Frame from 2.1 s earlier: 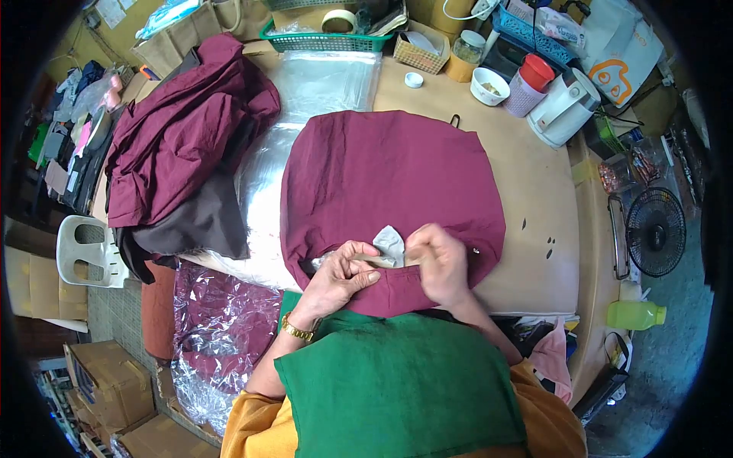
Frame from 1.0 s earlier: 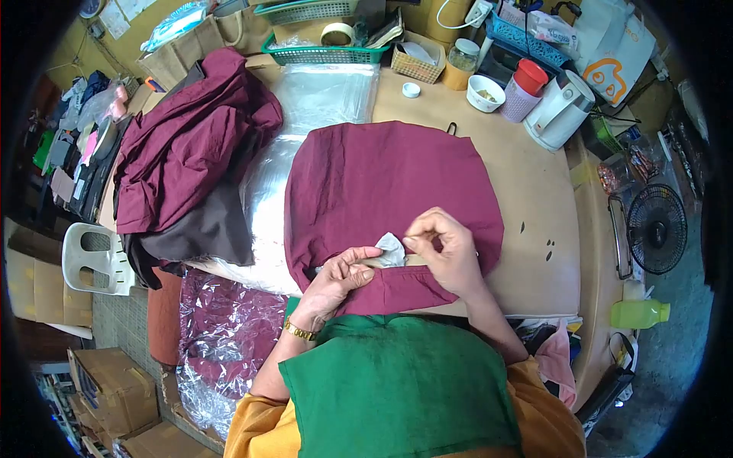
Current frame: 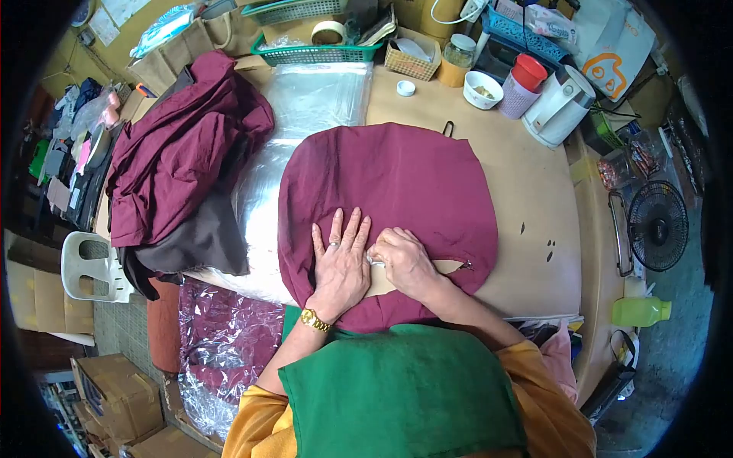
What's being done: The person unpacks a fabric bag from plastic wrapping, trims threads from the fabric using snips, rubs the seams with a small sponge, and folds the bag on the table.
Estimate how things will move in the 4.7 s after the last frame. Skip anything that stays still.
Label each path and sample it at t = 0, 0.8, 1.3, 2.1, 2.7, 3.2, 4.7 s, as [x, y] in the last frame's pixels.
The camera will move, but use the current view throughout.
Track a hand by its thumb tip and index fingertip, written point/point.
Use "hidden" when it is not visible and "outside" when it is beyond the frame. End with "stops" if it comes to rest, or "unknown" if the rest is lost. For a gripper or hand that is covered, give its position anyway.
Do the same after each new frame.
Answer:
maroon fabric shoulder bag: [387, 204] [391, 205] [386, 215] [388, 231] [394, 233] [395, 231] [406, 220]
small grey-white sponge cloth: [374, 259] [389, 255] [410, 260] [384, 277] [380, 280] [384, 276] [394, 259]
left hand: [363, 254]/[366, 219] [362, 253]/[366, 219] [353, 250]/[346, 250] [369, 275]/[352, 265] [373, 276]/[358, 263] [372, 276]/[356, 263] [366, 274]/[361, 262]
right hand: [383, 256]/[378, 257] [402, 261]/[395, 261] [417, 266]/[416, 261] [397, 281]/[390, 282] [391, 281]/[389, 282] [392, 278]/[392, 276] [403, 262]/[402, 259]

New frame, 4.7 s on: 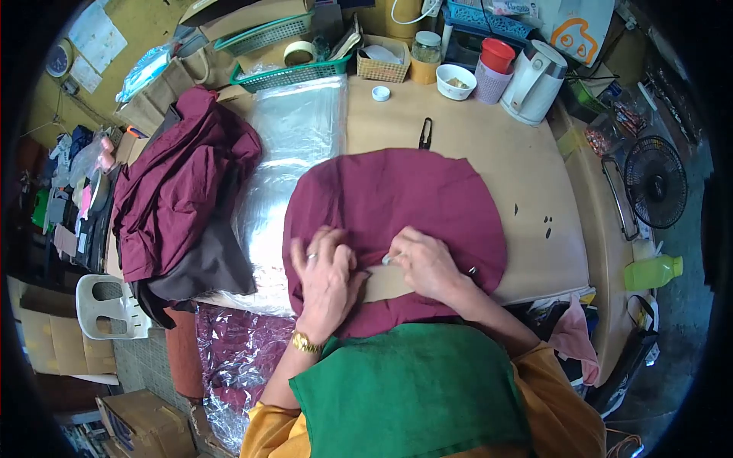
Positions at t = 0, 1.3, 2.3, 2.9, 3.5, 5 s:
maroon fabric shoulder bag: [394, 220] [399, 167] [405, 165] [391, 170] [345, 191] [335, 167]
small grey-white sponge cloth: [388, 259] [356, 230] [366, 238] [383, 254] hidden [360, 256]
left hand: [363, 276]/[357, 265] [355, 278]/[341, 237] [368, 269]/[363, 238] [304, 252]/[303, 220] [374, 285]/[366, 278] [371, 268]/[363, 228]
right hand: [398, 260]/[396, 257] [366, 232]/[366, 231] [376, 238]/[379, 238] [389, 253]/[387, 248] [355, 251]/[372, 234] [369, 255]/[368, 252]

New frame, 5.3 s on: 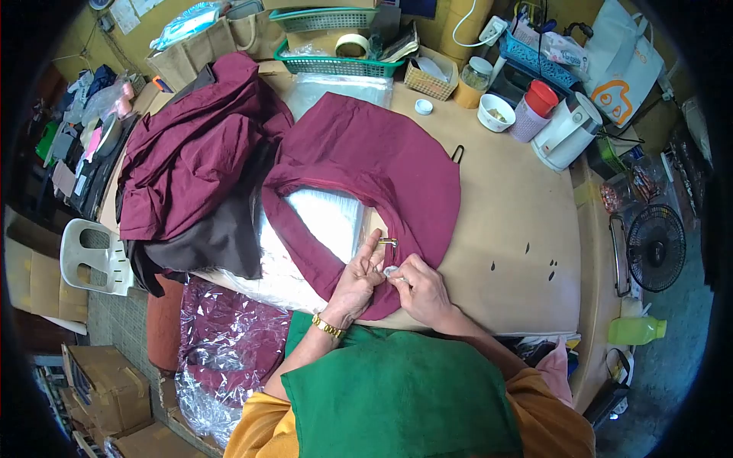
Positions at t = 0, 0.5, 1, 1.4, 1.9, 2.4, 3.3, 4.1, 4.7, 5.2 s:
maroon fabric shoulder bag: [373, 169] [373, 176] [392, 206] [394, 238] [507, 56] [422, 223] [409, 220] [415, 225] [429, 235] [428, 239]
small grey-white sponge cloth: [392, 273] [419, 249] [450, 136] stops
black thread snips: [457, 156] [457, 156] [441, 130] [441, 121] stops
left hand: [385, 276]/[377, 231] [380, 282]/[375, 238] [332, 279]/[319, 242] [312, 189]/[299, 164] [210, 91]/[206, 90] [348, 278]/[332, 234] [352, 244]/[329, 240] [321, 230]/[317, 233] [361, 261]/[348, 255] [359, 252]/[351, 256]
right hand: [395, 273]/[396, 272] [432, 252]/[429, 251] [450, 140]/[455, 133] [486, 181]/[473, 180] [640, 137]/[647, 134] [504, 273]/[515, 254] [489, 256]/[494, 250] [506, 232]/[514, 236] [375, 249]/[383, 251] [369, 248]/[383, 257]

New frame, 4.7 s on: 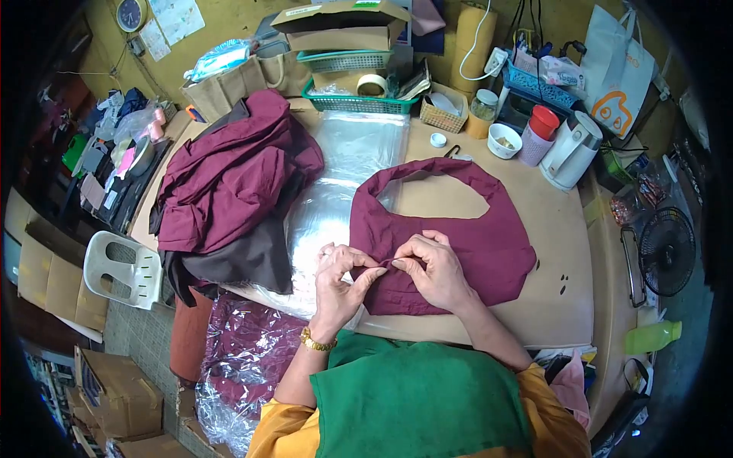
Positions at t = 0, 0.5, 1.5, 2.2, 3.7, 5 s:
maroon fabric shoulder bag: [442, 252] [441, 256] [442, 253] [434, 252] [429, 260] [428, 254]
left hand: [383, 273]/[372, 268] [381, 266]/[375, 270] [323, 246]/[315, 239] [330, 284]/[307, 261] [362, 253]/[342, 250] [342, 296]/[345, 288]
right hand: [395, 262]/[402, 264] [389, 261]/[402, 269] [538, 250]/[537, 254] [502, 296]/[519, 283] [504, 252]/[510, 252] [493, 316]/[497, 310]

